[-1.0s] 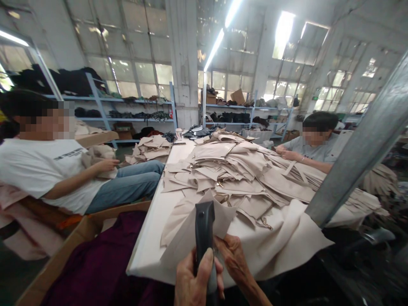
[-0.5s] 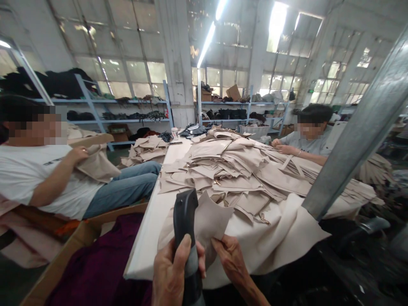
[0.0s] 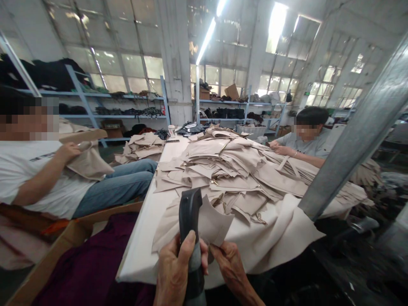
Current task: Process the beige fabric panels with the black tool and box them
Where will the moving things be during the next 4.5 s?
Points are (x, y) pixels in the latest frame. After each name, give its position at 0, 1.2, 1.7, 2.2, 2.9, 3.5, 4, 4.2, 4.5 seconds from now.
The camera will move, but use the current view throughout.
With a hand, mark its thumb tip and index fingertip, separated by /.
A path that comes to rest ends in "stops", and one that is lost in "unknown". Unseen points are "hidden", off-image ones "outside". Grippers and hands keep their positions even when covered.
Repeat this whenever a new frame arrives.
black thread trimmer with hose: (190, 226) (161, 245) (143, 259) (124, 274) (158, 236) (151, 230) (158, 225) (141, 229) (131, 235)
beige fabric panel: (205, 228) (210, 233) (184, 241) (155, 254) (156, 248) (158, 244) (157, 243) (166, 238) (175, 227)
left hand: (198, 229)/(204, 244) (169, 248)/(175, 262) unknown
right hand: (210, 243)/(206, 258) (227, 234)/(226, 229) (205, 180)/(195, 187) (174, 210)/(176, 203) (177, 212)/(172, 212) (179, 213)/(170, 210) (178, 213)/(171, 210) (180, 210)/(176, 209) (191, 201)/(189, 200)

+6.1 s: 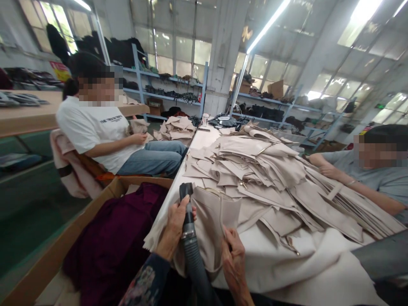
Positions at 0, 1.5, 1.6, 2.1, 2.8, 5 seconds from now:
black thread trimmer with hose: hidden (131, 267) (134, 271) (156, 267) (215, 264) hidden
beige fabric panel: (212, 228) (204, 230) (203, 226) (204, 228) (204, 230) (187, 214)
right hand: (224, 237)/(217, 226) (192, 239)/(187, 240) (201, 230)/(193, 223) (238, 212)/(233, 207) (237, 237)/(235, 231) (191, 193)/(197, 195)

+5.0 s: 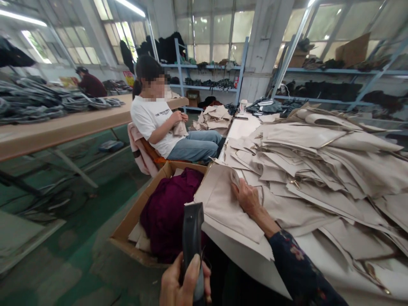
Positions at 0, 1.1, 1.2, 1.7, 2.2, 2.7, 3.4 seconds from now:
black thread trimmer with hose: hidden (201, 229) (190, 229) (201, 234) (198, 231) (203, 233) (199, 224)
beige fabric panel: (228, 204) (230, 207) (231, 204) (231, 207) (239, 201) (239, 199) (237, 201)
right hand: (233, 184)/(238, 186) (241, 187)/(240, 186) (241, 187)/(240, 185) (240, 186)/(240, 186) (226, 225)/(222, 213) (233, 231)/(229, 229) (234, 240)/(231, 240)

